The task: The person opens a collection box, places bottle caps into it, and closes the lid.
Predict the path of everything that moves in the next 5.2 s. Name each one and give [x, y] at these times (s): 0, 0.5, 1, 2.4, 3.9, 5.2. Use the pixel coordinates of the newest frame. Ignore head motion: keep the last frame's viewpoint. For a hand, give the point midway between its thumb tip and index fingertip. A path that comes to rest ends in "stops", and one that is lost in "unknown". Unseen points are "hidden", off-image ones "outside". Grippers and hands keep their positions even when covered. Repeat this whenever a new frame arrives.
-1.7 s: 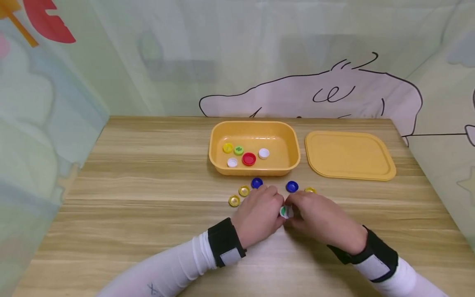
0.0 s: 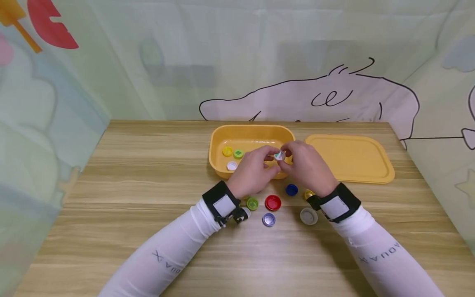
large white bottle cap: [309, 216] [309, 216] [309, 216] [306, 213] [256, 143] [251, 145]
left hand: [285, 159] [282, 157] [292, 173] [304, 213] [258, 144] [254, 140]
right hand: [285, 159] [288, 159] [302, 180] [307, 218] [263, 147] [262, 146]

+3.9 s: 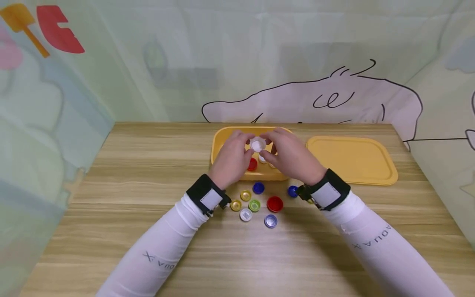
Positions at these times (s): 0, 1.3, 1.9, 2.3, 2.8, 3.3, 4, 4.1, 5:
gold bottle cap: [311, 196] [311, 196] [311, 196] [311, 196] [309, 198] [304, 205] [300, 198] [300, 193] [276, 149]
left hand: [260, 145] [255, 141] [285, 161] [299, 190] [302, 205] [302, 208] [301, 200] [300, 196] [280, 150]
right hand: [265, 149] [263, 147] [286, 165] [309, 187] [310, 201] [305, 210] [302, 201] [302, 197] [281, 153]

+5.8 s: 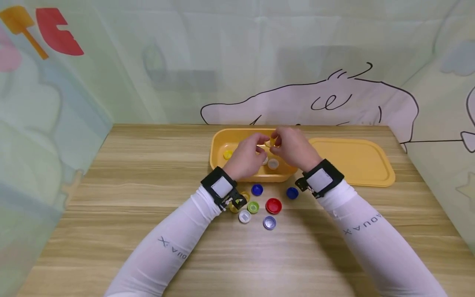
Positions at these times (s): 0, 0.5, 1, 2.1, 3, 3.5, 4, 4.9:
gold bottle cap: [271, 143] [263, 150] stops
grey-blue bottle cap: [269, 223] [269, 223] [269, 223] [269, 223] [269, 224] [267, 222] [263, 202] [235, 153]
left hand: [273, 146] [272, 146] [274, 151] [270, 223] [271, 224] [269, 223] [267, 205] [240, 154]
right hand: [276, 145] [274, 147] [277, 155] [279, 225] [274, 225] [273, 225] [269, 206] [240, 157]

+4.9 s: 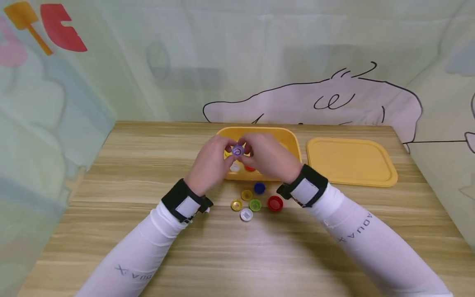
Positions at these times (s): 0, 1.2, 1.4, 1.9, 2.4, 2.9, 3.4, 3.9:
grey-blue bottle cap: [237, 151] hidden hidden [225, 160] stops
dark blue bottle cap: [293, 192] [293, 192] [293, 192] [293, 192] [293, 192] [296, 193] [296, 195] [298, 183]
left hand: [242, 153] [235, 150] [242, 152] [274, 178] [291, 194] [293, 194] [294, 195] [297, 183]
right hand: [242, 155] [243, 154] [249, 157] [280, 178] [303, 192] [298, 196] [297, 198] [299, 186]

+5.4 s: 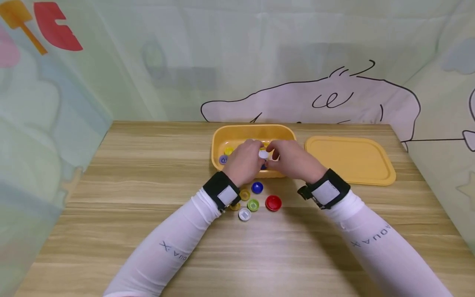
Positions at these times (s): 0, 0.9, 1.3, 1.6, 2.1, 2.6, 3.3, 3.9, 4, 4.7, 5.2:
red bottle cap: [273, 203] [273, 203] [273, 203] [275, 202] [276, 201] [280, 190] [280, 150] [280, 138] [279, 138] [278, 147] [278, 147]
left hand: [269, 153] [274, 185] [276, 202] [276, 203] [276, 203] [280, 192] [283, 152] [281, 142] [281, 142] [275, 142] [276, 155]
right hand: [271, 159] [286, 186] [283, 201] [281, 205] [279, 206] [282, 192] [285, 156] [284, 142] [284, 142] [284, 144] [280, 159]

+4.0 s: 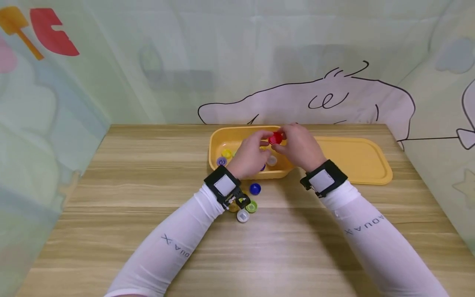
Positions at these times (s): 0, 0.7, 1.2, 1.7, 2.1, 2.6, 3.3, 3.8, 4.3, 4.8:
dark blue bottle cap: [255, 189] [255, 189] [255, 189] [255, 189] [255, 189] [256, 191] [257, 185] [250, 158] [241, 141] [238, 139]
left hand: [277, 143] [271, 143] [273, 156] [261, 190] [257, 190] [259, 191] [261, 187] [254, 159] [242, 140] [241, 139]
right hand: [281, 143] [280, 145] [277, 160] [267, 187] [260, 188] [260, 192] [259, 189] [254, 163] [244, 144] [245, 143]

